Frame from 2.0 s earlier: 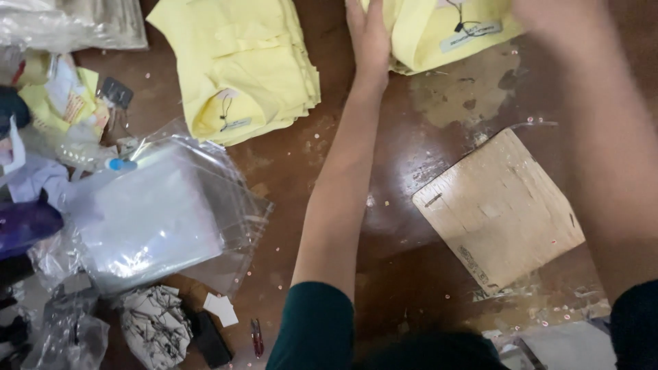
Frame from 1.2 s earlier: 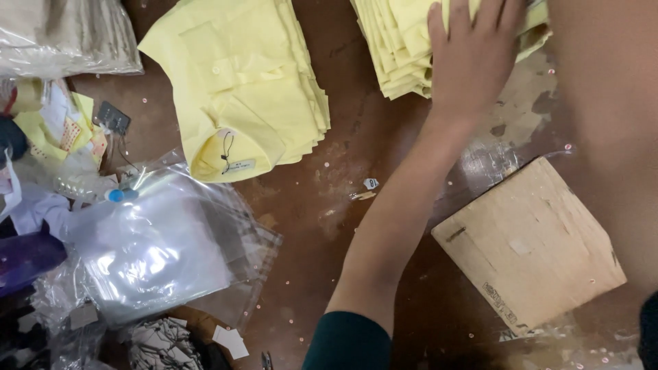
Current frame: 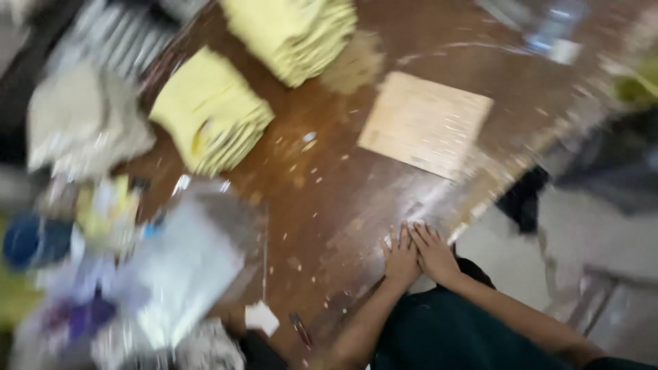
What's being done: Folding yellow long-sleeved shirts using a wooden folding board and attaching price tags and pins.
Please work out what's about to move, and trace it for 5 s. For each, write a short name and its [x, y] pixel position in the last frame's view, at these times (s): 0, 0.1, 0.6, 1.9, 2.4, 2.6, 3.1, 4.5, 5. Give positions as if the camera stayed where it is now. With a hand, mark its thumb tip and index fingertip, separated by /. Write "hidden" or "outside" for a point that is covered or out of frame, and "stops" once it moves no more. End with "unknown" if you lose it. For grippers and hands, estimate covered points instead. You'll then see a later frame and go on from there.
yellow long-sleeved shirt: hidden hidden outside outside outside [586, 350] [610, 258] [368, 184] [358, 134]
wooden folding board: [426, 124] [426, 124] [426, 124] [426, 124] [426, 124] [426, 124] [426, 124] [426, 124] [440, 110]
left hand: [421, 258]/[416, 231] [435, 270]/[439, 242] outside outside [494, 275]/[502, 268] [441, 247]/[449, 240] [499, 255]/[495, 255] [331, 230]/[316, 220] [307, 183]/[291, 175]
right hand: [418, 253]/[410, 229] [433, 263]/[432, 237] outside outside outside [634, 359]/[626, 355] outside [410, 157]/[414, 138] [382, 115]/[377, 99]

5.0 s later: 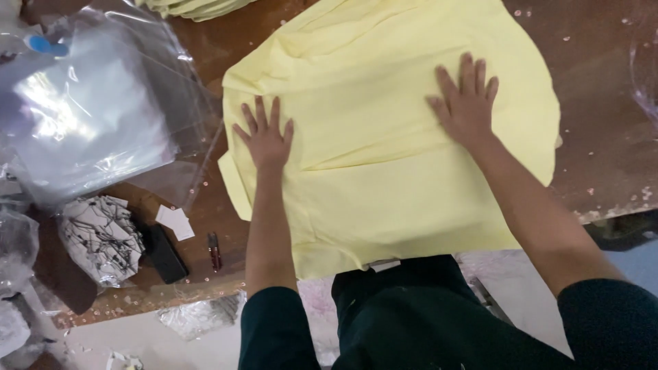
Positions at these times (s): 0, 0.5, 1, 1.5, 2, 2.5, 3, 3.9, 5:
yellow long-sleeved shirt: [391, 139] [406, 131] [397, 201] [342, 231] [342, 231] [342, 231] [342, 231] [377, 246] [386, 190]
wooden folding board: [506, 114] [528, 113] [550, 112] [493, 68] [278, 193] [275, 194] [260, 184] stops
left hand: [291, 121]/[275, 98] [397, 177]/[399, 154] [412, 235]/[416, 213] [292, 257]/[278, 242] [228, 264]/[215, 250] [231, 257]/[221, 244] [229, 273]/[219, 263] [271, 310]/[264, 294] [259, 277]/[246, 277]
right hand: [434, 99]/[442, 69] [539, 106]/[552, 109] [566, 132]/[580, 137] [494, 82]/[507, 75] [266, 155]/[270, 144] [327, 255]/[325, 230] [447, 251]/[457, 235] [463, 286]/[468, 256] [471, 216]/[490, 199]

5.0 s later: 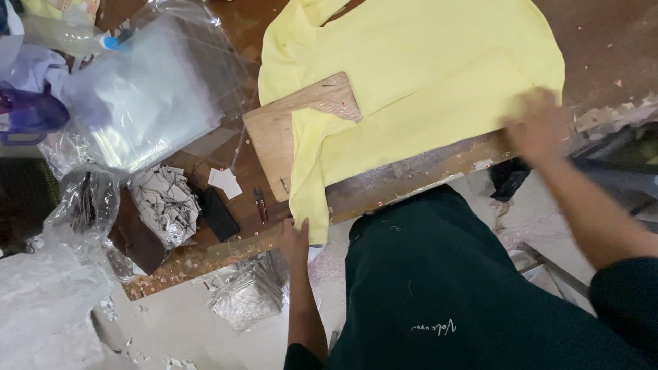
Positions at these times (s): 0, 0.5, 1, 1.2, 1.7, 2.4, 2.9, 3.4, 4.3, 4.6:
yellow long-sleeved shirt: [416, 92] [413, 80] [412, 82] [411, 74] [392, 71] [408, 105] [409, 106] [415, 96] stops
red-handled thread snips: [260, 205] [260, 205] [260, 205] [260, 205] [260, 205] [260, 205] [260, 205] [260, 205] [354, 139] [372, 102]
left hand: [307, 219]/[295, 223] [351, 169]/[352, 152] [314, 176]/[310, 167] [308, 168]/[308, 162] [272, 45]/[257, 51] [293, 145]/[292, 143] [301, 139]/[290, 129] [277, 153]/[276, 148] [351, 158]/[345, 156] [346, 131]/[344, 128]
right hand: [503, 119]/[519, 97] [354, 91]/[355, 78] [513, 78]/[522, 63] [521, 69]/[527, 57] outside [500, 78]/[492, 73] [463, 58]/[457, 50] [357, 103]/[348, 93] [353, 143]/[352, 142] [368, 99]/[367, 106]

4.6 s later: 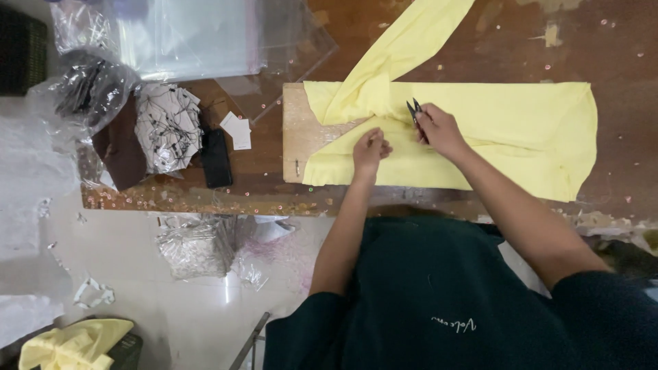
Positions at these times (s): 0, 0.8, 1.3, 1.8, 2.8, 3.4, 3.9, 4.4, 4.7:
red-handled thread snips: [417, 119] [395, 118] [398, 123] [390, 121] [390, 118] [234, 194] [286, 171] [260, 167] [263, 166]
left hand: [382, 136]/[379, 131] [383, 123]/[384, 124] [382, 129]/[384, 128] [384, 130]/[387, 130] [372, 137]/[374, 132] [236, 187]/[219, 194] [280, 177]/[285, 173] [261, 171]/[249, 166] [297, 149]/[290, 140]
right hand: [418, 115]/[414, 121] [398, 108]/[400, 122] [397, 121]/[404, 135] [392, 120]/[404, 131] [393, 118]/[400, 124] [320, 162]/[324, 164] [279, 189]/[275, 174] [328, 177]/[325, 167] [373, 131]/[368, 126]

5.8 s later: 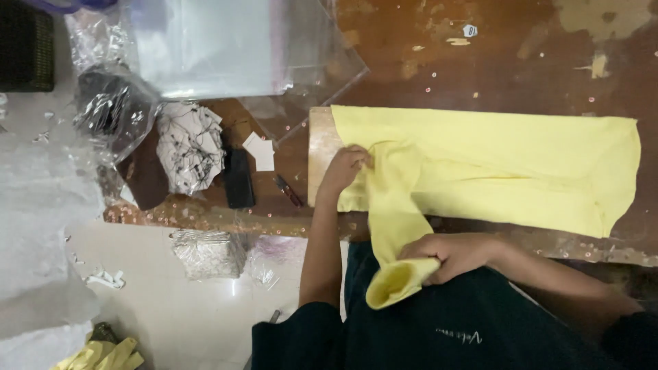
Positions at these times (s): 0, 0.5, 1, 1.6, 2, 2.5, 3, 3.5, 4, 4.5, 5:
yellow long-sleeved shirt: [478, 170] [484, 173] [478, 160] [480, 165] [466, 164] [441, 169] [447, 168] [433, 161] [411, 163] [414, 159] [421, 154]
left hand: [360, 158]/[369, 165] [382, 212]/[393, 201] [369, 194]/[367, 190] [388, 204]/[382, 185] [477, 169]/[475, 144] [568, 197]/[581, 171] [581, 217]/[592, 193] [605, 244]/[607, 214] [521, 230]/[510, 218] [585, 233]/[589, 200] [574, 235]/[563, 199]
right hand: [419, 277]/[407, 268] [415, 219]/[401, 200] [423, 183]/[425, 167] [424, 192]/[432, 180] [483, 147]/[496, 120] [624, 159]/[647, 134] [587, 169]/[590, 142] [596, 154]/[608, 143] [545, 137]/[541, 132] [549, 162]/[540, 155] [581, 200]/[565, 193]

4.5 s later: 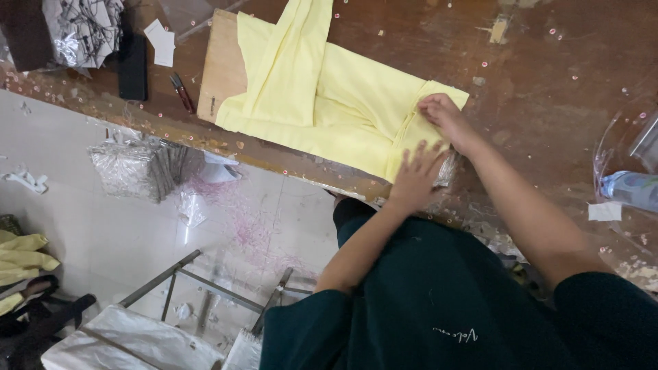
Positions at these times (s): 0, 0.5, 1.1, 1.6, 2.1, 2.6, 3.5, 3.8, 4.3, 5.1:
yellow long-sleeved shirt: [334, 103] [342, 101] [332, 99] [277, 89] [256, 80] [283, 110] [281, 99] [239, 108] [194, 109] [203, 113]
wooden folding board: [223, 69] [223, 69] [223, 69] [223, 69] [223, 69] [245, 70] [307, 170] [249, 180] [195, 176] [202, 178]
left hand: [447, 191]/[451, 153] [438, 192]/[434, 152] [419, 186]/[398, 135] [274, 134]/[278, 139] [219, 120]/[224, 134] [229, 123]/[225, 126] [255, 164]/[257, 158] [204, 158]/[204, 153] [151, 149]/[154, 147] [166, 145]/[157, 137]
right hand: [427, 109]/[423, 102] [447, 155]/[434, 144] [414, 134]/[417, 129] [257, 63]/[273, 72] [218, 45]/[212, 28] [300, 87]/[317, 70] [307, 108]/[308, 89] [256, 122]/[259, 102] [213, 137]/[225, 120] [218, 143]/[232, 124]

